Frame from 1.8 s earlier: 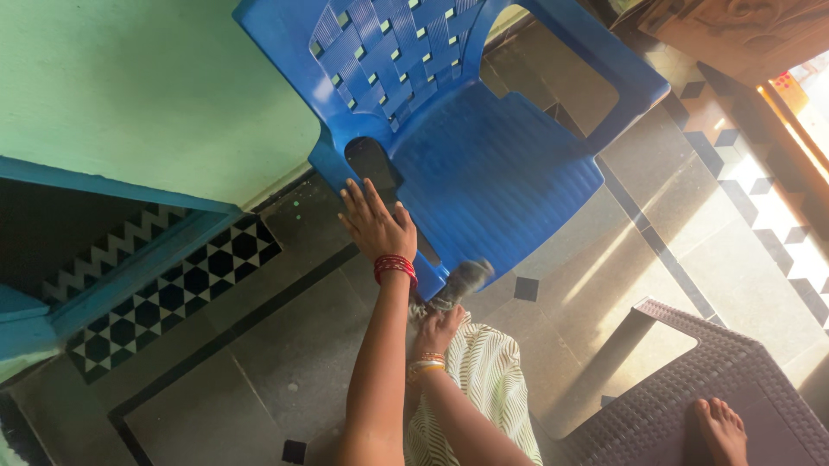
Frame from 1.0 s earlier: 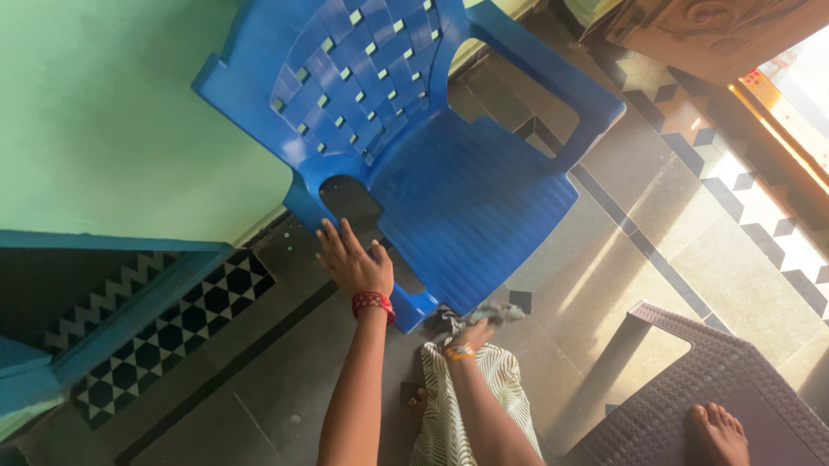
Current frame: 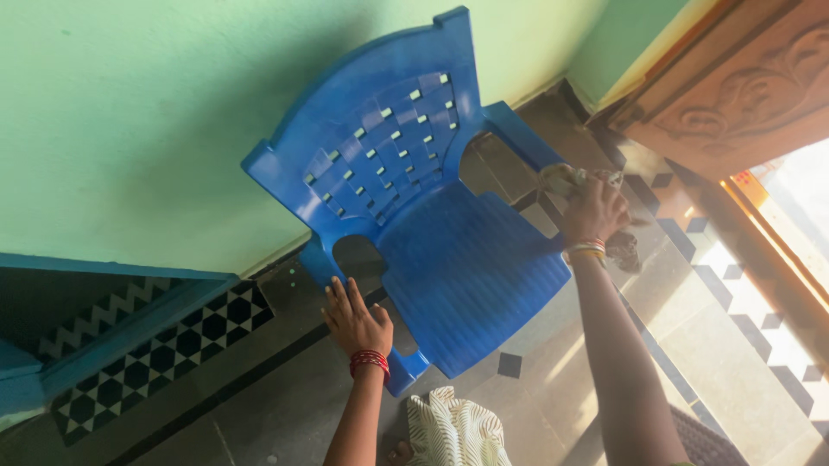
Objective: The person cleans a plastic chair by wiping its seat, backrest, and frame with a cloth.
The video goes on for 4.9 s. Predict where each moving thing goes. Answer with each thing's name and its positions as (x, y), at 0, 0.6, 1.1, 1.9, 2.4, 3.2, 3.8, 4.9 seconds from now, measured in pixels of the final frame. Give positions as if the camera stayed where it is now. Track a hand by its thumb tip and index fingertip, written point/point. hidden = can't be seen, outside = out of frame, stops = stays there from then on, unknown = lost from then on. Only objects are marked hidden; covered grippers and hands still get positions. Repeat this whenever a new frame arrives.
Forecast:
grey cleaning cloth: (586, 197) (561, 169) (531, 166) (297, 185) (371, 315) (476, 323) (435, 341) (427, 282)
left hand: (374, 305)/(348, 278) (370, 309)/(345, 279) (370, 307)/(338, 278) (388, 308)/(346, 281) (337, 340)/(311, 322) (386, 375)/(340, 307) (382, 376)/(339, 308) (386, 367)/(344, 309)
right hand: (580, 192)/(590, 175) (533, 173)/(526, 140) (529, 172)/(529, 145) (322, 214)/(296, 178) (390, 343)/(355, 326) (486, 348)/(475, 308) (440, 368)/(435, 326) (446, 302)/(429, 286)

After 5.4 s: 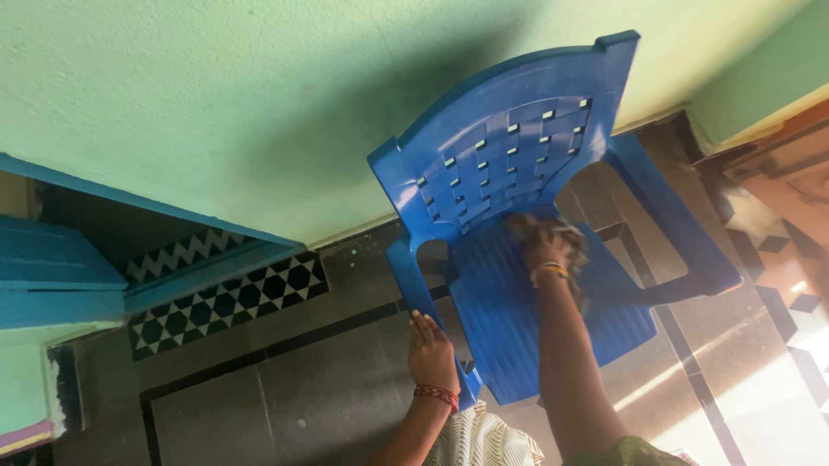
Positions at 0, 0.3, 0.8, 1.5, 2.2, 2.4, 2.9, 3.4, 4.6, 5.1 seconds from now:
grey cleaning cloth: (549, 241) (492, 264) (527, 356) (553, 397) (553, 363) (515, 325) (529, 309) (517, 293) (462, 315) (421, 322)
blue plastic armchair: (512, 227) (512, 227) (512, 227) (512, 227) (512, 227) (512, 227) (512, 227) (512, 227) (512, 227) (478, 242)
left hand: (433, 332)/(423, 308) (436, 344)/(424, 311) (427, 330)/(419, 307) (471, 366)/(446, 333) (537, 371)/(539, 347) (504, 340)/(508, 317) (499, 345)/(511, 325) (498, 317)/(503, 302) (401, 247)/(384, 214) (394, 209)/(376, 162)
right hand: (532, 241)/(542, 220) (463, 273)/(460, 259) (519, 376)/(501, 353) (567, 391)/(565, 369) (603, 374)/(581, 356) (591, 376)/(558, 348) (552, 314)/(532, 297) (530, 313)/(524, 294) (475, 309)/(484, 278) (396, 369)/(425, 314)

